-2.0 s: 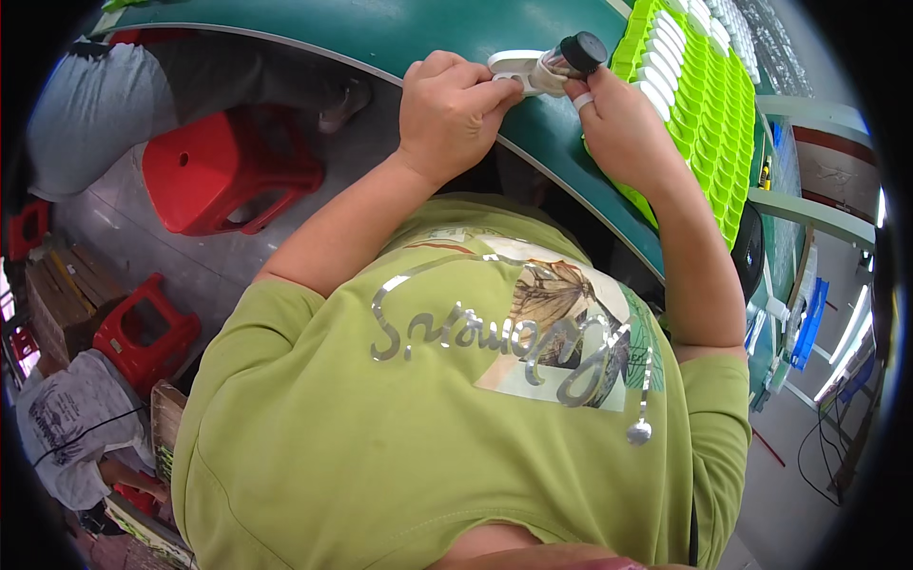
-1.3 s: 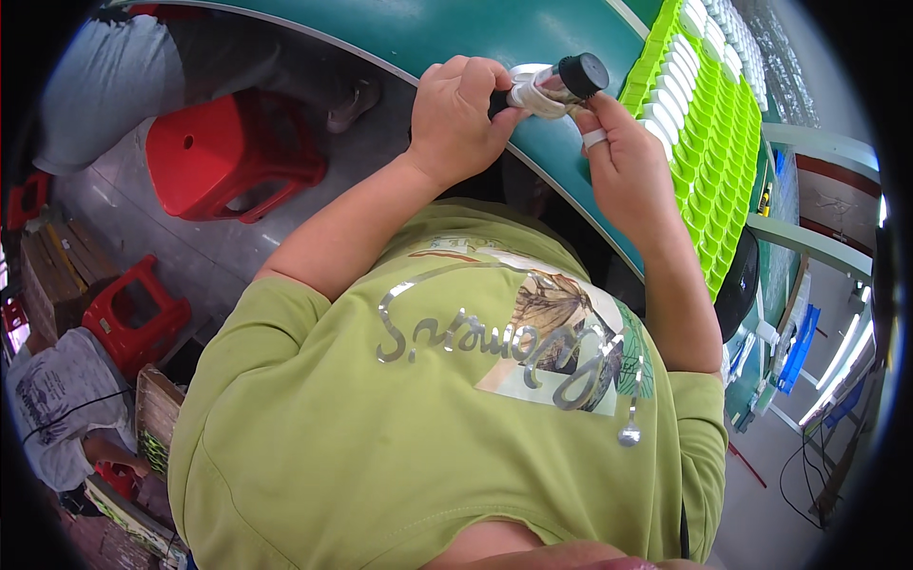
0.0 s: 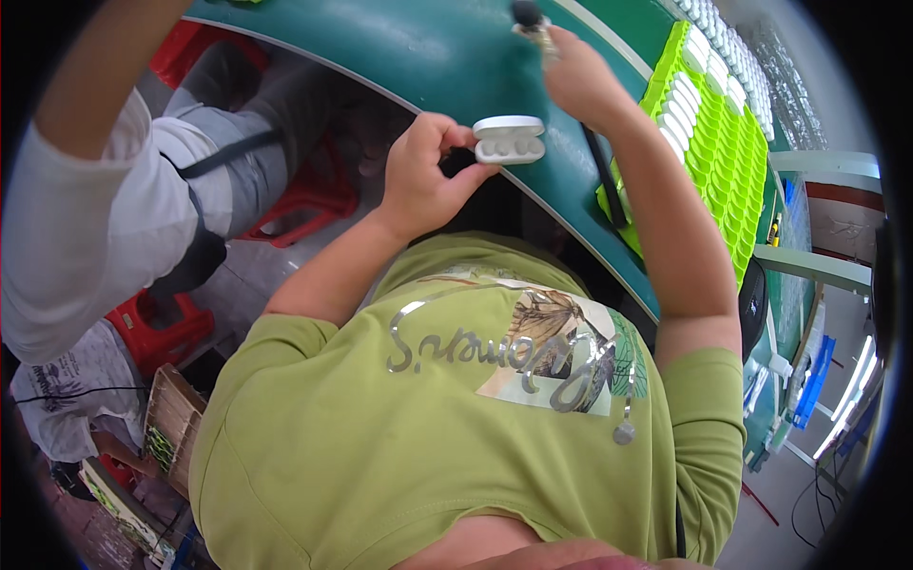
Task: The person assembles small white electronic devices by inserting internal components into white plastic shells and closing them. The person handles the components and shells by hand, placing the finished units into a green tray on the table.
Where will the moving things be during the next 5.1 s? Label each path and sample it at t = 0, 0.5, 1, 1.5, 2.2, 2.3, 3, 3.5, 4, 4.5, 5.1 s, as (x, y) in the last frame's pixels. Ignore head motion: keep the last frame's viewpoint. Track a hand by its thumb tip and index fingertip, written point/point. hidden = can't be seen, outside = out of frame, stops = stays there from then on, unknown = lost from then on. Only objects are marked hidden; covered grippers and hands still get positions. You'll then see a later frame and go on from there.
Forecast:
small hammer with black handle: (573, 97) (497, 76) (496, 97) (486, 85) (495, 84) stops
white earbud charging case: (509, 141) (524, 157) (645, 227) (670, 252) (642, 278) (639, 280) (635, 289) (634, 281) (736, 152) (687, 77) (689, 76)
left hand: (492, 168)/(458, 139) (503, 183)/(463, 147) (498, 150)/(498, 93) (534, 116)/(494, 87) (617, 294)/(622, 266) (604, 296)/(620, 262) (606, 298)/(622, 265) (612, 295)/(616, 271) (700, 155)/(693, 145) (692, 169)/(691, 164) (689, 168)/(689, 162)
right hand: (549, 57)/(542, 29) (547, 138)/(536, 107) (635, 220)/(627, 195) (661, 239)/(652, 212) (643, 274)/(630, 244) (645, 290)/(637, 250) (625, 321)/(647, 277) (641, 277)/(627, 266) (720, 153)/(715, 141) (685, 84)/(679, 75) outside

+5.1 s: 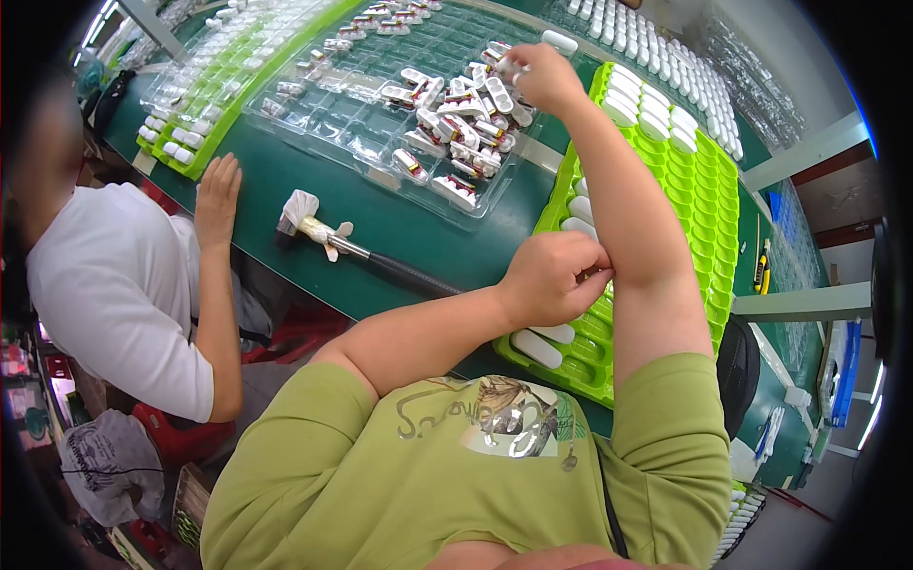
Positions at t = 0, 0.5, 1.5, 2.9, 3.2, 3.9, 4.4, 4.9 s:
white insert with battery and circuit board: (509, 68) (621, 255) (614, 299) (679, 302) (733, 336) (674, 317) (677, 309) (623, 298)
white earbud charging case: (559, 43) (559, 43) (559, 43) hidden (595, 93) (601, 294) (617, 280) (606, 292)
left hand: (604, 273)/(603, 267) (589, 213)/(599, 243) (601, 284)/(595, 281) (550, 30)/(543, 20) (596, 68)/(588, 75) (596, 230)/(605, 273) (598, 317)/(606, 257) (580, 320)/(617, 260)
right hand: (515, 78)/(506, 59) (625, 267)/(630, 226) (589, 319)/(638, 268) (703, 354)/(684, 240) (755, 372)/(700, 249) (724, 350)/(649, 252) (692, 347)/(663, 261) (609, 331)/(641, 271)

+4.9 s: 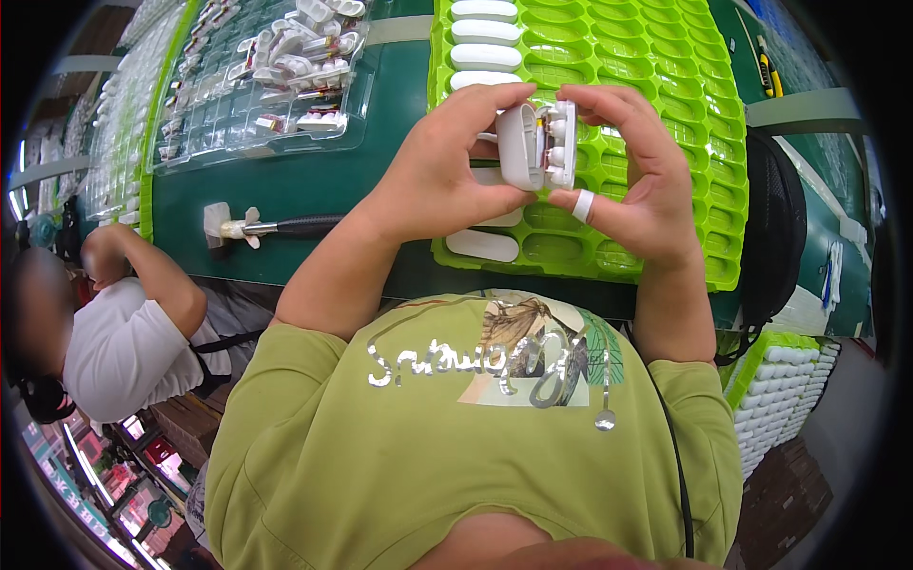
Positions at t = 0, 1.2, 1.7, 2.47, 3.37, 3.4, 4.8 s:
white insert with battery and circuit board: (558, 144) (558, 165) (557, 161) (559, 184) (551, 158) (551, 159) (558, 166)
white earbud charging case: (522, 145) (562, 167) (563, 164) (566, 185) (577, 162) (577, 163) (574, 177)
left hand: (523, 190)/(536, 97) (532, 211)/(546, 119) (532, 210)/(539, 118) (534, 225)/(546, 138) (526, 210)/(537, 109) (527, 210)/(538, 111) (538, 217)/(548, 116)
right hand: (560, 194)/(566, 99) (571, 203)/(569, 123) (572, 200)/(575, 119) (580, 216)/(571, 142) (564, 202)/(572, 115) (562, 202)/(569, 117) (559, 210)/(564, 120)

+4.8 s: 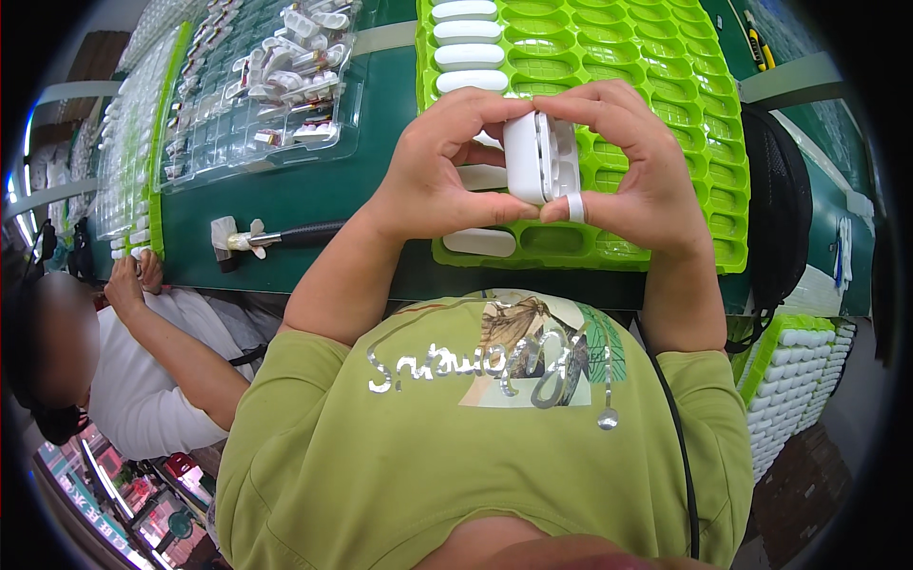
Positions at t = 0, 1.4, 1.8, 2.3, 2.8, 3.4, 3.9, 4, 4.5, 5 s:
white insert with battery and circuit board: (545, 157) (533, 143) hidden hidden hidden hidden (540, 100) (540, 108) stops
white earbud charging case: (535, 158) (523, 147) (539, 98) outside hidden (612, 21) (548, 83) (549, 91) (552, 118) (550, 110)
left hand: (530, 210)/(531, 108) (532, 208)/(523, 94) (551, 144)/(504, 65) unknown
right hand: (550, 201)/(545, 110) (548, 175)/(530, 120) (555, 146)/(574, 76) unknown

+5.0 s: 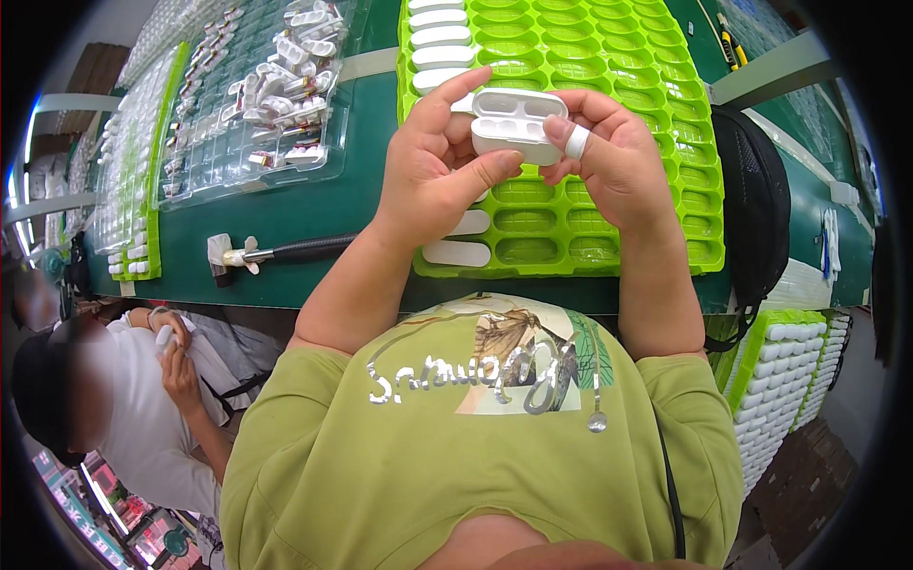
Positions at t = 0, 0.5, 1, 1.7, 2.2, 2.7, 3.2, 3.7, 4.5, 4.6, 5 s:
white insert with battery and circuit board: (514, 130) (519, 145) (521, 150) (522, 150) (516, 151) (510, 140) (514, 137) (518, 134) hidden hidden hidden
white earbud charging case: (518, 127) (515, 131) (513, 136) (511, 139) (512, 141) (507, 136) (513, 146) (518, 140) (520, 150) (511, 146) (511, 131)
left hand: (511, 158)/(489, 76) (498, 142)/(477, 80) (502, 148)/(477, 78) (511, 150)/(486, 87) (494, 136)/(502, 122) (490, 119)/(499, 133) (516, 157)/(508, 140) (502, 150)/(513, 135) (529, 171)/(524, 160) (525, 166)/(520, 155) (532, 146)/(523, 135)
right hand: (555, 116)/(535, 105) (545, 151)/(535, 97) (543, 152)/(540, 98) (537, 148)/(532, 118) (534, 145)/(525, 126) (526, 124)/(516, 140) (526, 148)/(514, 140) (575, 91)/(528, 127) (560, 111)/(529, 115) (556, 120)/(524, 117) (535, 116)/(533, 103)

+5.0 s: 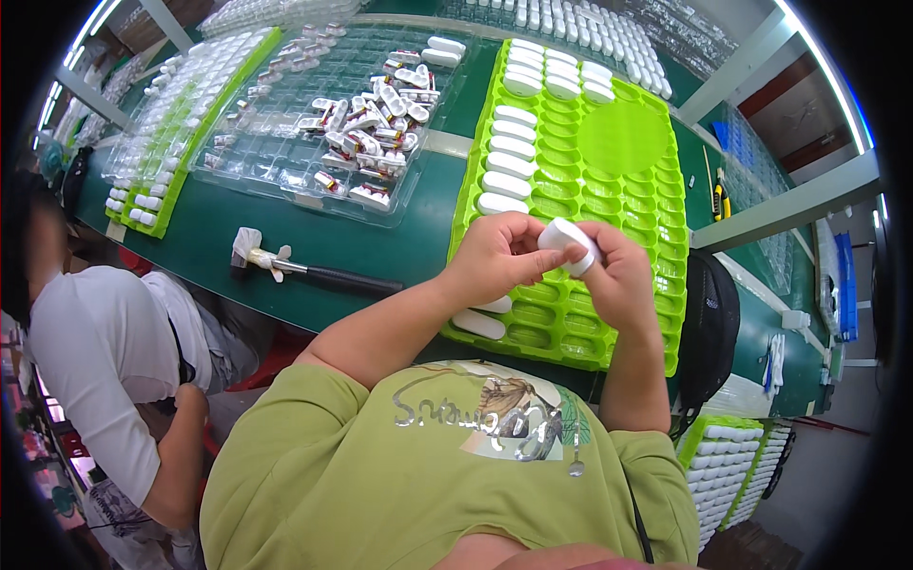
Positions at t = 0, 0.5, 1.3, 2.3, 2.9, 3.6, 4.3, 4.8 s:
white earbud charging case: (568, 245) (514, 95) (511, 104) stops
left hand: (560, 257)/(552, 247) (542, 243)/(533, 225) (550, 234)/(539, 219) (512, 329)/(519, 280) (512, 321)/(501, 280) (501, 312)/(490, 274) (515, 291)/(502, 249) (519, 289)/(505, 246)
right hand: (570, 236)/(567, 225) (526, 103)/(524, 90) (538, 127)/(537, 104) (582, 336)/(616, 286) (603, 331)/(605, 316) (599, 330)/(598, 320) (603, 308)/(603, 302) (608, 305)/(608, 297)

